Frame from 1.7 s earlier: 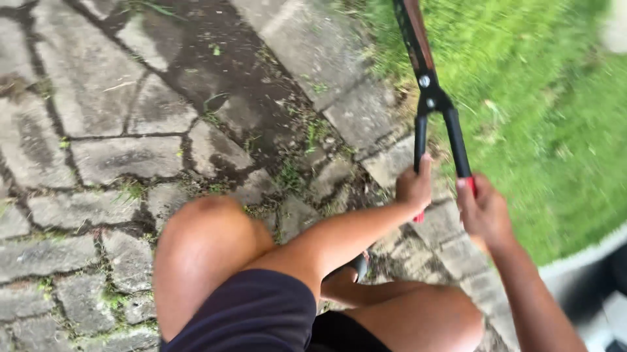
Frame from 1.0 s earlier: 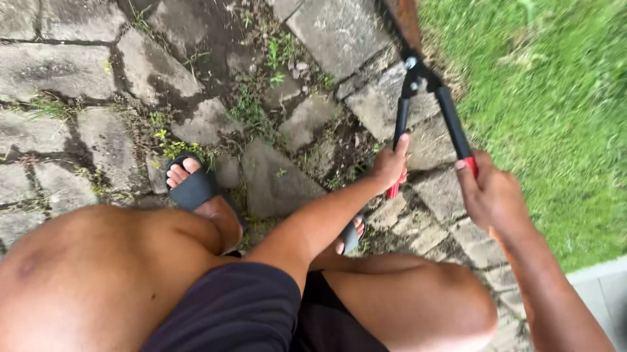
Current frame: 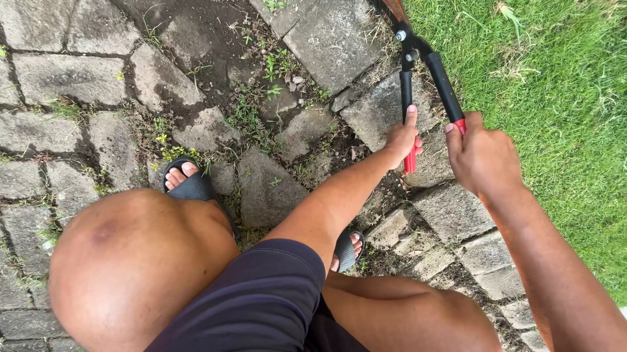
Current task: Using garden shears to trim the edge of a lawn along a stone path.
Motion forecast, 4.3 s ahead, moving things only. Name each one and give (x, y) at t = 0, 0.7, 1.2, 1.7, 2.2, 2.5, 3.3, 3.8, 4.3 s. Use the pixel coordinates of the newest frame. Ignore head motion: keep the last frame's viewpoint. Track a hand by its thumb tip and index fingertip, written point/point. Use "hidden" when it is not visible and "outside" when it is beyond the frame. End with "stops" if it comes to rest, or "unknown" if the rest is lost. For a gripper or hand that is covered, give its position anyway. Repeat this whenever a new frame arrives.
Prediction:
garden shears with black and red handles: (408, 49) (412, 52) (410, 56) (401, 30) (391, 11) (384, 20) (377, 5) outside (368, 18)
left hand: (413, 111)/(414, 134) (427, 109)/(441, 134) (429, 112)/(444, 131) (413, 90)/(419, 116) (410, 79)/(427, 108) (399, 84)/(406, 109) (391, 73)/(395, 102) (398, 62)/(414, 94) (395, 83)/(403, 117)
right hand: (450, 126)/(462, 129) (441, 129)/(458, 130) (449, 135)/(464, 133) (442, 105)/(455, 107) (419, 95)/(433, 100) (423, 100)/(434, 101) (412, 78)/(425, 86) (401, 76)/(417, 81) (406, 99)/(420, 102)

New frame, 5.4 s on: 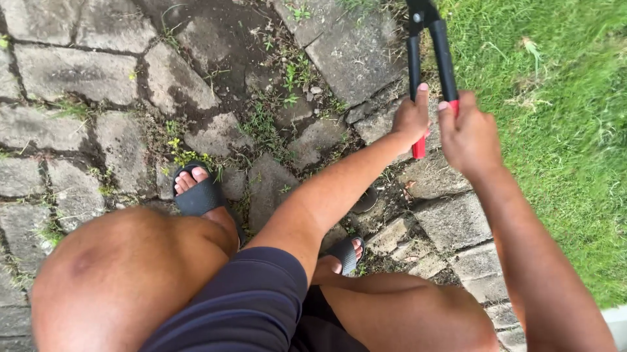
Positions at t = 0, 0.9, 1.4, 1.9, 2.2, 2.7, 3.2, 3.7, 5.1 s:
garden shears with black and red handles: (418, 12) (470, 149) (448, 165) (452, 159) (457, 143) (461, 139) (471, 128) (471, 129) (450, 132)
left hand: (422, 87)/(423, 115) (444, 205)/(433, 217) (442, 223)/(437, 208) (450, 214)/(444, 217) (458, 198)/(452, 202) (467, 191)/(461, 197) (490, 181)/(488, 185) (491, 192)/(489, 196) (461, 195)/(458, 204)
right hand: (443, 107)/(451, 110) (497, 238)/(493, 242) (482, 247)/(486, 245) (495, 240)/(499, 233) (502, 223)/(508, 216) (520, 212)/(525, 205) (532, 206)/(538, 201) (514, 217)/(527, 220) (484, 211)/(487, 208)

